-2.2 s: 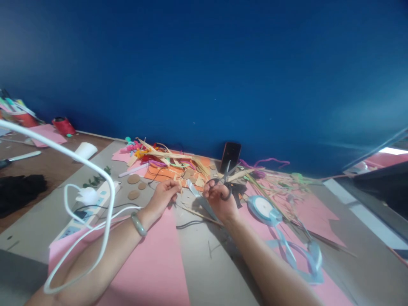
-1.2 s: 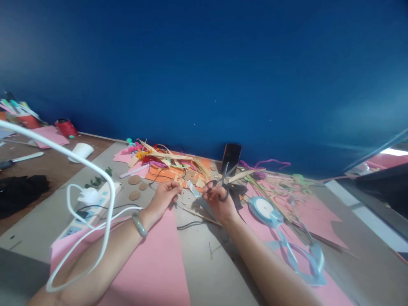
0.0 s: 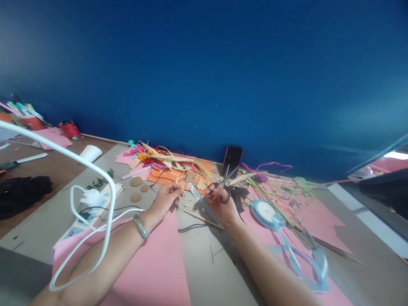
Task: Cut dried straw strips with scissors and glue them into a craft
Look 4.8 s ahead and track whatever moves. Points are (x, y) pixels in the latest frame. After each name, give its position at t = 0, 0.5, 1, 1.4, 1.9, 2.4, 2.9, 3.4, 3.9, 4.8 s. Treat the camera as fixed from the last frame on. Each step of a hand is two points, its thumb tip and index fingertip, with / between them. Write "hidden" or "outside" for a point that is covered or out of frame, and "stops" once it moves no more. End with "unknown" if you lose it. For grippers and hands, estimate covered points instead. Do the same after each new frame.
black-handled scissors: (224, 185) (221, 183) (196, 204) (195, 205) (194, 204) (195, 204) (195, 204) (196, 204) (207, 192) (205, 194)
short dried straw strip: (182, 188) (182, 187) (184, 189) (185, 189) (185, 189) (186, 189) (186, 189) (185, 190) (193, 198) (192, 198)
left hand: (184, 190)/(181, 191) (184, 190)/(181, 191) (184, 190)/(182, 191) (185, 190)/(183, 192) (186, 191)/(185, 192) (186, 191)/(185, 193) (187, 190)/(184, 194) (185, 190)/(183, 192) (192, 200)/(190, 202) (191, 197)/(187, 201)
right hand: (213, 190)/(216, 191) (210, 189)/(210, 193) (189, 213)/(201, 214) (187, 213)/(201, 213) (186, 213)/(198, 216) (185, 213)/(197, 216) (185, 212)/(198, 218) (186, 212)/(199, 214) (195, 198)/(197, 200) (193, 199)/(197, 204)

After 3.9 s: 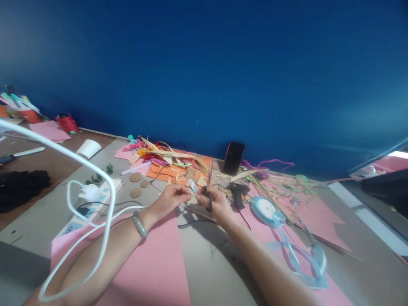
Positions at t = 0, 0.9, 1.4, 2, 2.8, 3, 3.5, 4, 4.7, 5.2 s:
black-handled scissors: (208, 189) (206, 191) (197, 199) (195, 199) (197, 198) (195, 198) (195, 197) (195, 198) (197, 197) (209, 188)
short dried straw strip: (193, 195) (193, 195) (184, 188) (184, 187) (183, 187) (183, 186) (183, 186) (183, 186) (184, 184) (185, 190)
left hand: (193, 197)/(190, 199) (192, 194)/(187, 198) (186, 189)/(181, 190) (185, 191)/(183, 190) (184, 187)/(180, 188) (185, 188)/(180, 189) (184, 190)/(182, 190) (183, 189)/(180, 189) (185, 187)/(181, 190) (186, 190)/(186, 197)
right hand: (195, 195)/(198, 197) (193, 196)/(198, 201) (190, 209)/(202, 208) (191, 208)/(204, 209) (192, 206)/(204, 206) (192, 208)/(203, 207) (192, 207)/(204, 208) (191, 207)/(205, 208) (192, 204)/(207, 208) (200, 190)/(205, 196)

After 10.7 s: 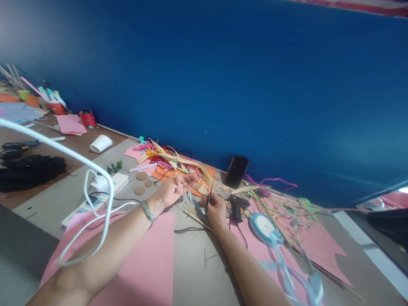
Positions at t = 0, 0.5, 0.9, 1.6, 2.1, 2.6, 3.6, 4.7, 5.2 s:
left hand: (180, 192)/(177, 186) (182, 193)/(178, 186) (183, 188)/(178, 186) (182, 188)/(178, 186) (182, 188)/(178, 186) (181, 188)/(177, 185) (175, 184)/(174, 181) (181, 187)/(183, 184) (177, 190)/(176, 191)

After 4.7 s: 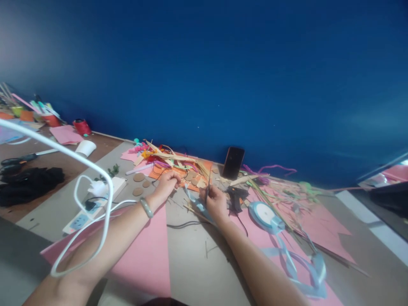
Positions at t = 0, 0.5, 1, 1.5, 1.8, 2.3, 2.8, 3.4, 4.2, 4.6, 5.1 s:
black-handled scissors: (208, 188) (210, 187) (206, 187) (207, 190) (208, 189) (211, 185) (210, 185) (196, 194) stops
short dried straw strip: hidden hidden (181, 184) (189, 195) (188, 194) (185, 184) (191, 190) (179, 179) stops
left hand: (177, 184)/(179, 181) (174, 188)/(174, 189) (178, 186)/(179, 188) (186, 198)/(189, 200) (187, 197)/(189, 200) (187, 183)/(187, 189) (192, 191)/(188, 194) (184, 182)/(182, 184) stops
right hand: (201, 190)/(203, 194) (202, 187)/(204, 191) (200, 195)/(203, 196) (207, 198)/(206, 197) (200, 194)/(203, 193) (195, 192)/(202, 194) (194, 190)/(202, 194) (189, 203)/(201, 205) (188, 205)/(200, 208) (189, 204)/(204, 207) (192, 202)/(205, 207)

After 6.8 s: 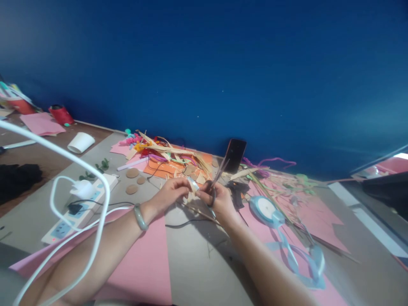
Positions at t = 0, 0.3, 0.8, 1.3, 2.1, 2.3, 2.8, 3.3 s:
black-handled scissors: (214, 184) (210, 186) (198, 192) (198, 193) (200, 192) (199, 192) stops
short dried straw strip: (193, 190) (193, 191) (182, 177) (181, 177) (182, 176) (183, 176) (187, 182) (188, 185)
left hand: (189, 192)/(192, 193) (195, 192)/(191, 194) (186, 179)/(184, 182) (185, 182)/(184, 182) (186, 180)/(183, 182) (186, 179)/(186, 184) (188, 184)/(190, 188) (189, 186)/(191, 191)
right hand: (196, 192)/(203, 191) (196, 192)/(201, 193) (192, 202)/(203, 201) (191, 204)/(204, 205) (192, 201)/(203, 201) (192, 202)/(202, 202) (192, 205)/(203, 206) (191, 207)/(205, 207)

